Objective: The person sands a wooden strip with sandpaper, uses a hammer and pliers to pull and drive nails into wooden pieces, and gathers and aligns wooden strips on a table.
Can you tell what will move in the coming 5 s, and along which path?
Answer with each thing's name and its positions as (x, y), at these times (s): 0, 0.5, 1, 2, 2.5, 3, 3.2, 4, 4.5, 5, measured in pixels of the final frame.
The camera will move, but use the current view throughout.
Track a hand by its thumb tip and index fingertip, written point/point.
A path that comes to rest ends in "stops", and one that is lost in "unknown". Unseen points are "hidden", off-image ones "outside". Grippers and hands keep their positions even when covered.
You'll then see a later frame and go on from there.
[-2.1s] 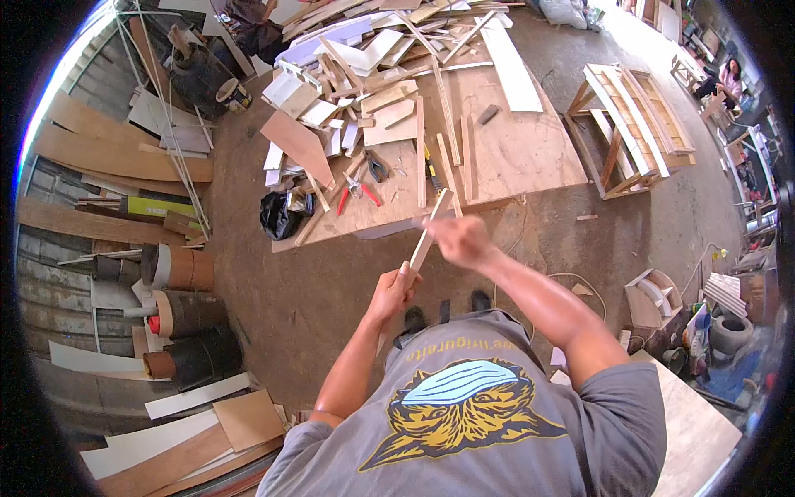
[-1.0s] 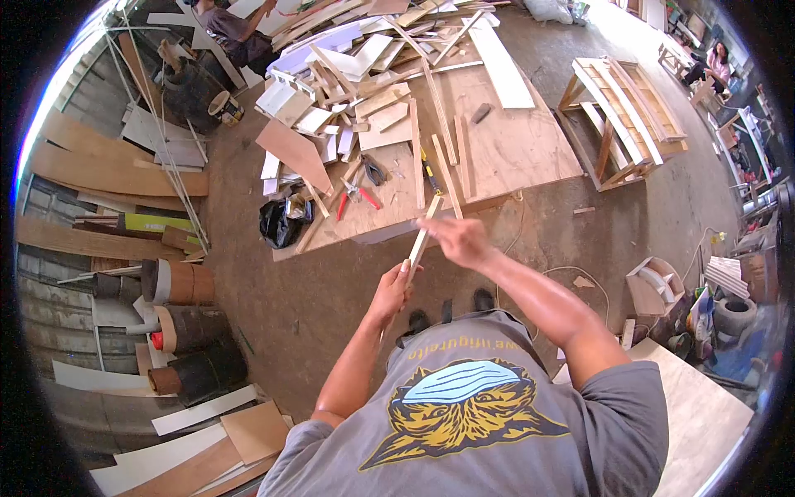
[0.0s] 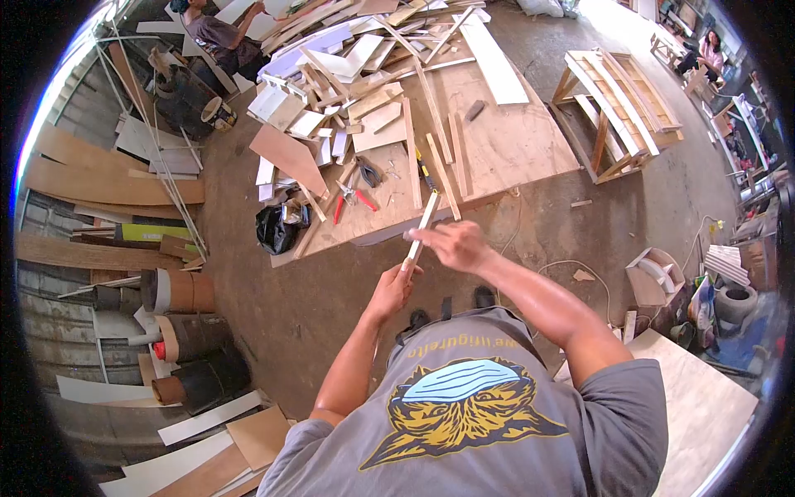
thin wooden strip: (407, 263) (408, 267) (397, 270) (411, 271) (408, 280) (402, 275) (403, 274) (417, 271) stops
folded sandpaper: (411, 235) (423, 216) (444, 200) (418, 235) (430, 216) (421, 231) (432, 224) (435, 218) (422, 240) (447, 211)
right hand: (435, 235)/(420, 229) (433, 227)/(420, 218) (455, 206)/(451, 193) (442, 237)/(424, 230) (442, 224)/(425, 215) (436, 240)/(422, 225) (444, 233)/(433, 217) (453, 231)/(436, 220) (444, 249)/(425, 240) (457, 219)/(442, 210)

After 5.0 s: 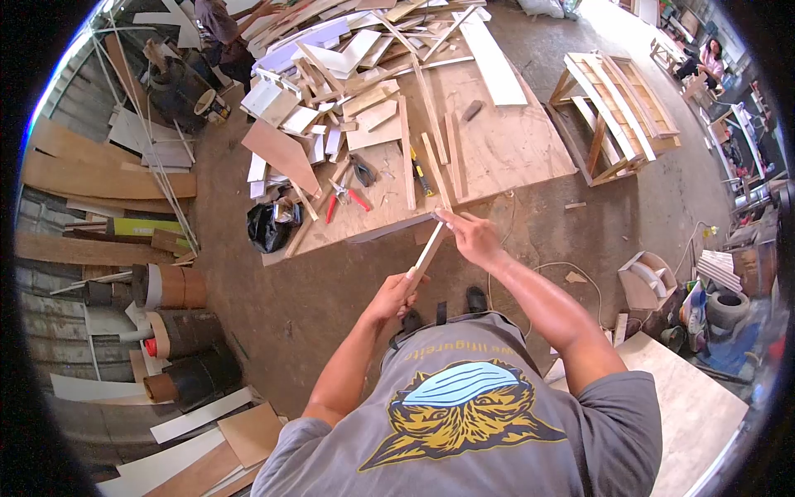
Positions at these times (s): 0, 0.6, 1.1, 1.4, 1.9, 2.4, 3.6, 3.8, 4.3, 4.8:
thin wooden strip: (412, 280) (433, 268) (450, 232) (467, 163) (455, 126) (451, 107) stops
folded sandpaper: (442, 216) (486, 212) (522, 223) (525, 201) (481, 164) (473, 138) (419, 172) (413, 159) (393, 166) (393, 166)
wooden strip with nails: (406, 153) (406, 153) (406, 153) (406, 153) (406, 149) (415, 139) (359, 245) (351, 247) (356, 252) (372, 247)
yellow-handled hammer: (419, 169) (419, 169) (419, 169) (419, 169) (419, 169) (419, 169) (419, 169) (419, 169) (411, 153) (429, 163)
left hand: (412, 270)/(427, 283) (440, 260)/(444, 267) (494, 230)/(486, 220) (462, 188)/(455, 173) (413, 143)/(399, 141) (413, 130)/(414, 128) (362, 229)/(365, 241) (352, 232)/(355, 243) (355, 242)/(355, 252) (375, 233)/(372, 246)
right hand: (453, 225)/(438, 215) (482, 220)/(489, 201) (523, 223)/(529, 216) (522, 197)/(530, 202) (472, 155)/(479, 165) (462, 128)/(465, 135) (413, 171)/(422, 163) (406, 161)/(411, 153) (414, 167)/(424, 162) (433, 180)/(437, 183)

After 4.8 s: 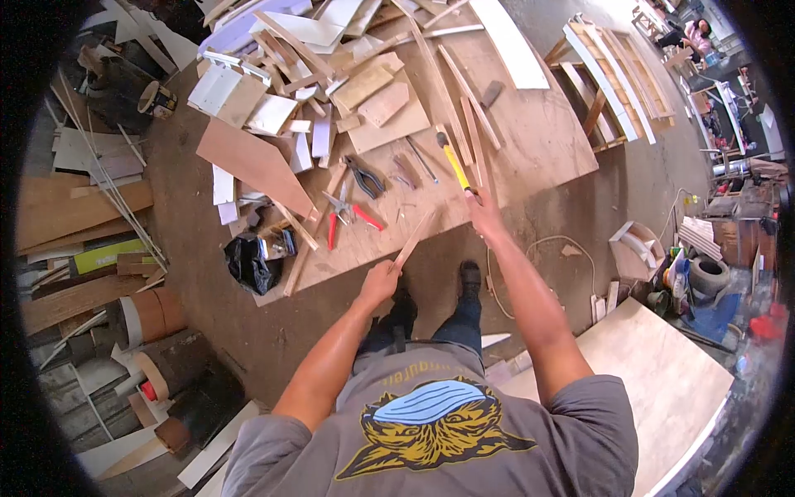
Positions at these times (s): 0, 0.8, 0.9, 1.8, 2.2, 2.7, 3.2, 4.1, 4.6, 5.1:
wooden strip with nails: (391, 272) (398, 281) (398, 281) (398, 284) (397, 285) (400, 285) (415, 294) (430, 295) (428, 297) (458, 275)
yellow-handled hammer: (457, 169) (466, 245) (467, 246) (462, 244) (461, 242) (466, 240) (474, 239) (461, 224) (466, 229) (521, 221)
left hand: (399, 263)/(394, 274) (409, 269)/(401, 287) (408, 270)/(400, 286) (406, 273)/(397, 288) (404, 275)/(397, 286) (407, 276)/(401, 290) (419, 285)/(415, 295) (432, 286)/(430, 296) (431, 288)/(429, 298) (465, 265)/(466, 278)
right hand: (468, 195)/(469, 195) (472, 270)/(478, 252) (471, 272)/(477, 253) (471, 262)/(475, 241) (469, 261)/(473, 241) (471, 258)/(477, 238) (481, 260)/(483, 245) (480, 247)/(476, 229) (483, 247)/(479, 228) (532, 245)/(531, 221)

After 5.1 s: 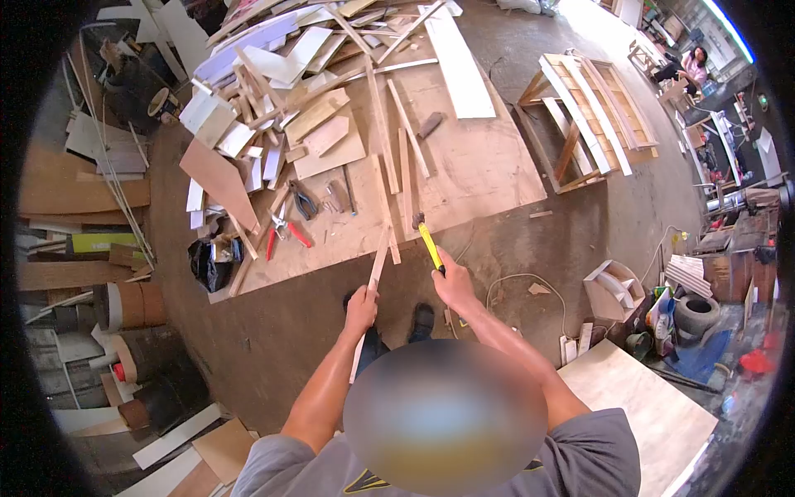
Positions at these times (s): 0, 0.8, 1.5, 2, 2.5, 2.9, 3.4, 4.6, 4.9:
wooden strip with nails: (369, 296) (385, 192) (448, 112) (466, 98) (474, 102) (469, 106) (454, 136) (329, 267) (327, 270)
yellow-handled hammer: (431, 247) (376, 177) stops
long white board: (458, 60) (458, 60) (459, 51) (468, 44) (468, 44) (461, 56) (463, 66) stops
left hand: (372, 286)/(376, 300) (391, 184)/(389, 199) (465, 89)/(451, 99) (479, 87)/(469, 98) (487, 88)/(476, 102) (481, 93)/(470, 104) (463, 109)/(458, 128) (326, 253)/(336, 266) (328, 256)/(331, 267)
right hand: (436, 271)/(439, 247) (398, 189)/(397, 176) (479, 92)/(496, 91) (492, 90)/(501, 86) (501, 89)/(505, 85) (498, 106)/(499, 99) (477, 121)/(478, 112) (341, 195)/(343, 191) (345, 195)/(349, 189)

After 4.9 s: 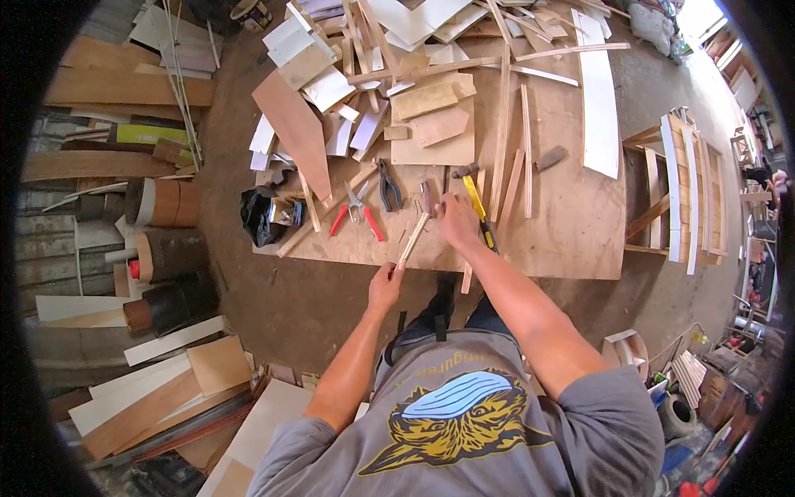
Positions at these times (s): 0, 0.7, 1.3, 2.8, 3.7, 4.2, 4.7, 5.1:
wooden strip with nails: (394, 276) (396, 309) (409, 322) stops
yellow-handled hammer: (476, 200) (496, 215) (474, 290) (472, 296) (462, 282) (462, 285) (465, 289) (458, 287)
left hand: (400, 264)/(398, 272) (409, 294)/(404, 310) (417, 311)/(411, 322) stops
right hand: (441, 207)/(447, 202) (498, 227)/(502, 222) (473, 299)/(479, 277) (474, 306)/(476, 284) (466, 296)/(468, 272) (470, 298)/(468, 276) (470, 304)/(470, 281) (463, 300)/(463, 278)

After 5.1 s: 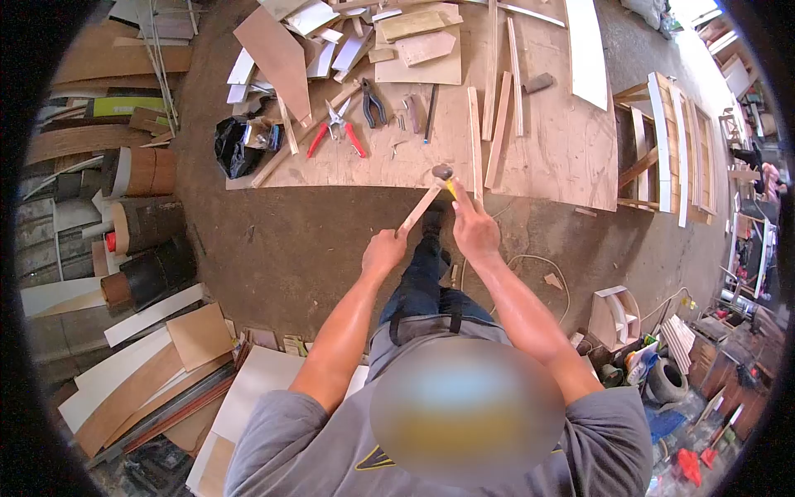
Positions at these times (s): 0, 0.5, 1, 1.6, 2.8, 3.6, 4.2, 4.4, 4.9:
wooden strip with nails: (394, 241) (393, 241) (380, 242) (315, 209) (298, 167) (320, 217) (273, 262) (272, 257) (271, 206)
yellow-handled hammer: (451, 190) (447, 197) (471, 194) (448, 146) (450, 153) stops
black pliers: (371, 106) (371, 106) (371, 106) (371, 106) (355, 136) (382, 174) (340, 215) (344, 216) (363, 157)
left hand: (403, 227)/(395, 241) (404, 226)/(396, 239) (396, 219)/(389, 248) (321, 174)/(335, 189) (304, 143)/(312, 172) (328, 195)/(332, 225) (293, 246)/(289, 266) (297, 240)/(290, 259) (310, 183)/(294, 206)
right hand: (457, 207)/(456, 179) (455, 211)/(454, 185) (468, 210)/(478, 183) (444, 163)/(451, 139) (351, 138)/(356, 137) (381, 174)/(386, 179) (337, 236)/(350, 201) (347, 235)/(355, 203) (377, 175)/(372, 147)

